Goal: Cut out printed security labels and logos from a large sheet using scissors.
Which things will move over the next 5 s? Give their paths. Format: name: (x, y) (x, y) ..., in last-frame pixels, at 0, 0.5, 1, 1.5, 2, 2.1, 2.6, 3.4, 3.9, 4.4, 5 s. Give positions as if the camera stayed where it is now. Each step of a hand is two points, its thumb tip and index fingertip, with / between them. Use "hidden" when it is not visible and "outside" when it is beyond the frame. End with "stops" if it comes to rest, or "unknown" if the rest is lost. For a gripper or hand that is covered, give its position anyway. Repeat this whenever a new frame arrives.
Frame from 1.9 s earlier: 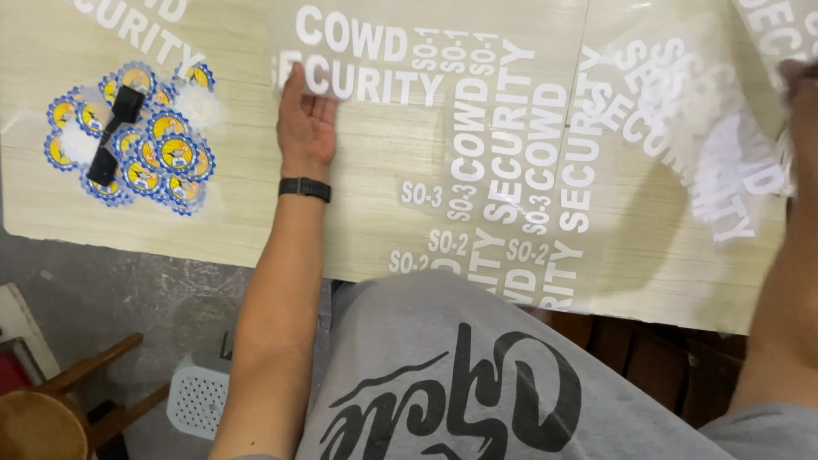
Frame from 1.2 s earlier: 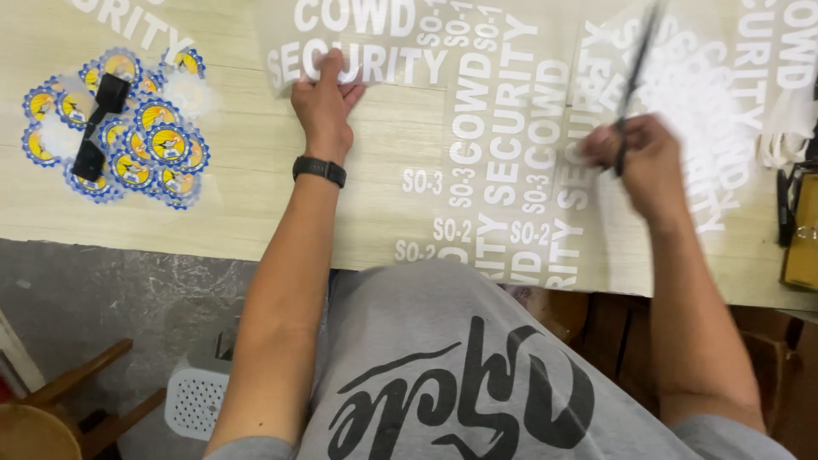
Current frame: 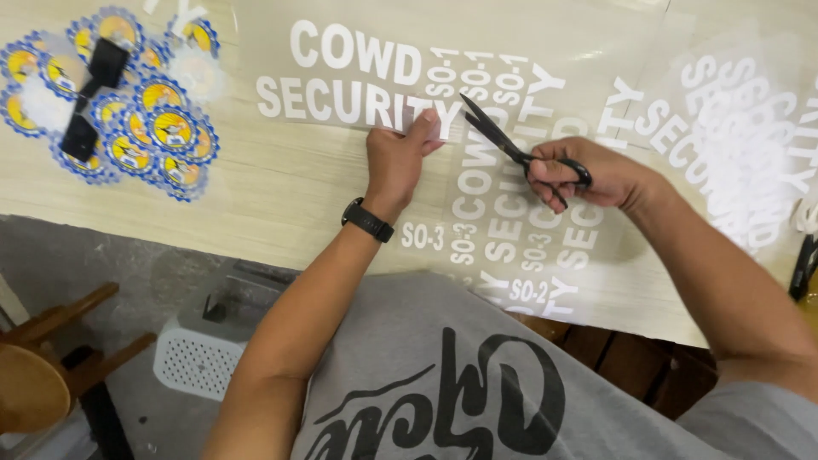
black scissors: (518, 153) (467, 164) (462, 162) (460, 156) (463, 157) (462, 157) (486, 146) (495, 134) (506, 132) (511, 116) (505, 122)
large clear sheet of printed labels and logos: (505, 204) (521, 182) (520, 183) (523, 183) (522, 184) (521, 183) (510, 199) (505, 196) (503, 197) (497, 187) (497, 187)
left hand: (425, 124)/(415, 123) (428, 112)/(420, 114) (429, 125)/(419, 124) (430, 121)/(420, 117) (433, 117)/(421, 110) (433, 117)/(421, 111) (429, 115)/(415, 109) (430, 111)/(418, 106) (431, 114)/(420, 111) (425, 108)/(432, 122) (424, 109)/(431, 124)
right hand: (527, 167)/(534, 183) (473, 178)/(462, 196) (452, 186)/(451, 202) (448, 184)/(447, 197) (448, 189)/(450, 199) (448, 188)/(450, 198) (493, 165)/(492, 182) (504, 148)/(507, 165) (516, 162)/(529, 165) (533, 144)/(551, 144) (522, 151)/(538, 154)

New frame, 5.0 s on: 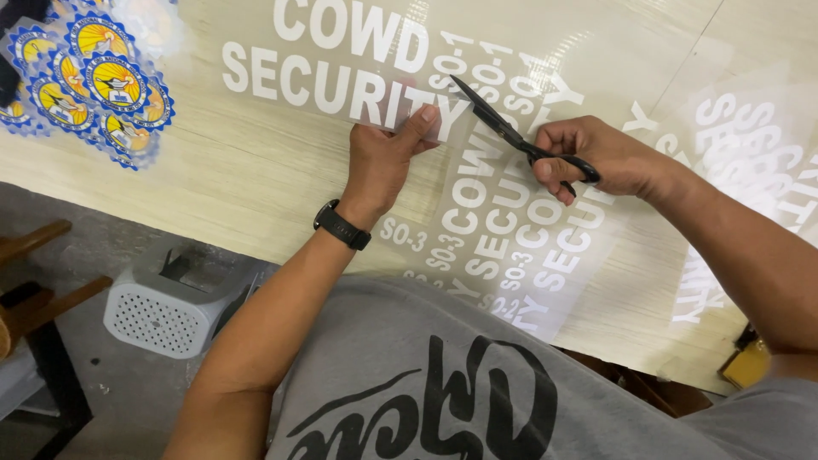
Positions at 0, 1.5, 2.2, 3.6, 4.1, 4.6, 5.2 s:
black scissors: (518, 138) (512, 126) (504, 137) (414, 153) (415, 146) (422, 116) (449, 64)
large clear sheet of printed labels and logos: (498, 211) (495, 213) (501, 218) (500, 232) (497, 229) (506, 228) (514, 227)
COWD SECURITY label: (345, 60) (337, 69) (342, 64) (339, 84) (340, 82) (346, 78) (351, 71)
left hand: (433, 112)/(436, 127) (427, 124)/(430, 130) (403, 101)/(412, 117) (391, 106)/(398, 124) (389, 104)/(395, 118) (402, 101)/(409, 118) (399, 96)/(406, 120)
right hand: (531, 175)/(547, 179) (542, 170)/(560, 152) (523, 183)/(536, 172) (396, 176)/(401, 190) (395, 172)/(399, 187) (400, 144)/(405, 167) (422, 91)/(424, 124)

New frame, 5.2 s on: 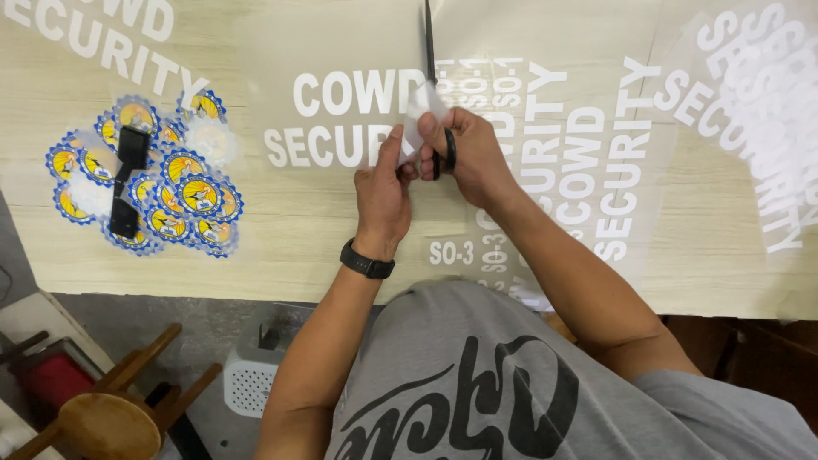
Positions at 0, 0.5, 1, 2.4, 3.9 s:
black scissors: (433, 83) (483, 39) (472, 23) (555, 87) (457, 183)
large clear sheet of printed labels and logos: (543, 204) (567, 203) stops
COWD SECURITY label: (354, 120) (379, 131) (362, 103) (423, 97) (367, 107)
left hand: (399, 126)/(413, 143) (405, 159)/(413, 156) (424, 144)/(385, 181) (353, 109)/(389, 94) (381, 111)/(354, 66)
right hand: (417, 114)/(430, 142) (437, 82)/(477, 86) (421, 96)/(471, 92) (497, 101)/(511, 107) (444, 222)/(478, 222)

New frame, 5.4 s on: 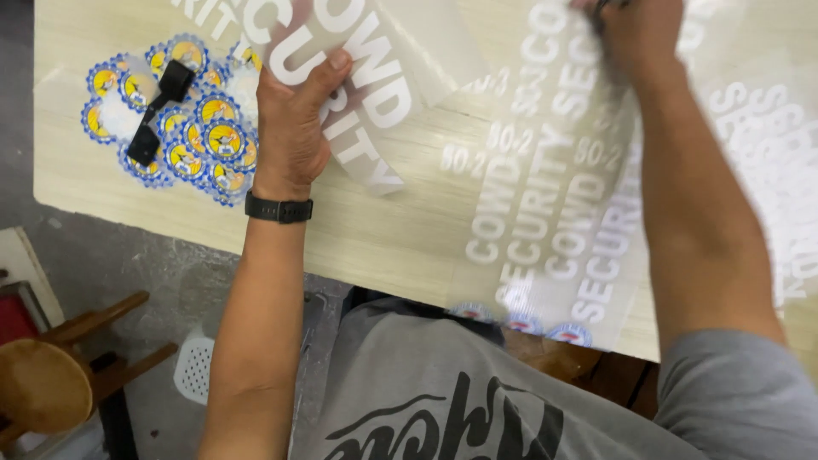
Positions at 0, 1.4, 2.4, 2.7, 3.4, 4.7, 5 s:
black scissors: (606, 6) (461, 179) (452, 142) (453, 134) (454, 99) (500, 92) (511, 90)
large clear sheet of printed labels and logos: (550, 160) (587, 164) stops
COWD SECURITY label: (339, 70) (400, 121) (411, 127) (415, 134) (426, 145) (383, 174) (390, 173)
left hand: (345, 53)/(311, 6) (418, 125)/(392, 104) (429, 139)/(398, 109) (430, 148)/(397, 115) (434, 169)/(409, 130) (365, 138)/(364, 115) (385, 140)/(381, 132)
right hand: (559, 23)/outside (453, 201)/(464, 217) (442, 171)/(451, 181) (440, 158)/(450, 171) (437, 124)/(449, 140) (470, 124)/(499, 116) (477, 132)/(504, 125)

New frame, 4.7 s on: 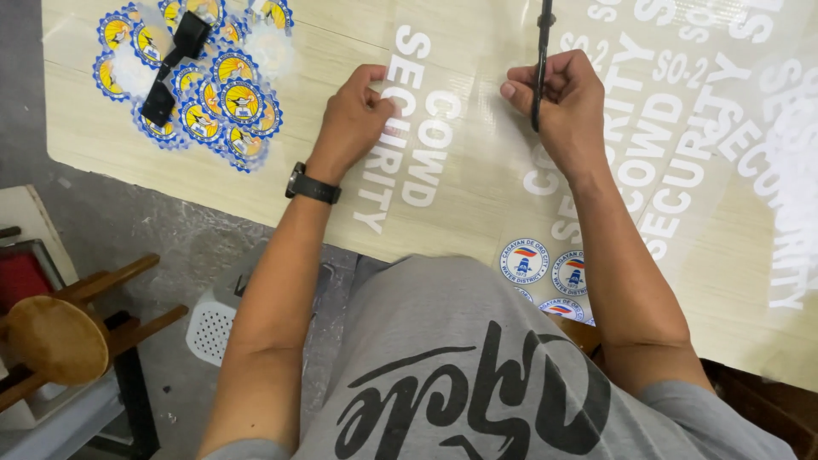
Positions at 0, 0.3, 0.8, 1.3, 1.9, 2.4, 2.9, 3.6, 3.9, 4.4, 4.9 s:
black scissors: (542, 51) (553, 50) (765, 94) (710, 116) (656, 137) (659, 101) (608, 101) (598, 99) (604, 111) (602, 138) (562, 169)
large clear sheet of printed labels and logos: (626, 141) (626, 141) (626, 141) (636, 136) (617, 102) (616, 77) (560, 88) (532, 99) (530, 112) (515, 137) (483, 172)
COWD SECURITY label: (412, 138) (419, 136) (683, 108) outside outside outside hidden hidden hidden hidden hidden
left hand: (387, 101)/(386, 75) (410, 103)/(405, 94) (514, 91)/(514, 82) (494, 139)/(478, 104) (528, 2)/outside (526, 81)/(514, 49) (528, 53)/(502, 49) (351, 135)/(336, 114) (528, 216)/(532, 181) (497, 202)/(514, 196) (490, 217)/(475, 213)
right hand: (505, 86)/(538, 79) (511, 97)/(540, 90) (707, 110)/(766, 116) outside (631, 171)/(681, 154) (624, 136)/(682, 119) (586, 137)/(624, 120) (572, 124)/(613, 115) (573, 135)/(622, 125) (573, 132)/(612, 117) (527, 176)/(555, 163)

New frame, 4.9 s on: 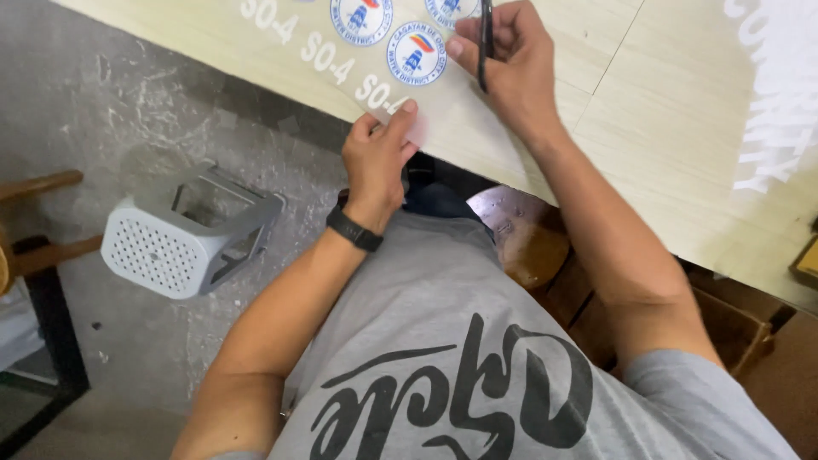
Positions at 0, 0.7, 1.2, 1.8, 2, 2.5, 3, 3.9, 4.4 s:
black scissors: (486, 38) (487, 148) (477, 141) (466, 134) (471, 138) (468, 131) (455, 130) (430, 112) (415, 108)
large clear sheet of printed labels and logos: (390, 23) (423, 27) (425, 19) (454, 0) outside outside outside outside outside
left hand: (408, 104)/(398, 107) (400, 108)/(405, 114) (407, 116)/(411, 123) (424, 128)/(427, 137) (424, 127)/(426, 136) (421, 118)/(427, 133) (428, 134)/(431, 153) (400, 113)/(405, 127) (401, 119)/(408, 132)
right hand: (447, 45)/(479, 31) (496, 178)/(516, 182) (483, 175)/(506, 175) (464, 166)/(489, 163) (477, 172)/(498, 163) (474, 161)/(497, 158) (466, 167)/(485, 157) (436, 149)/(460, 140) (427, 146)/(450, 135)

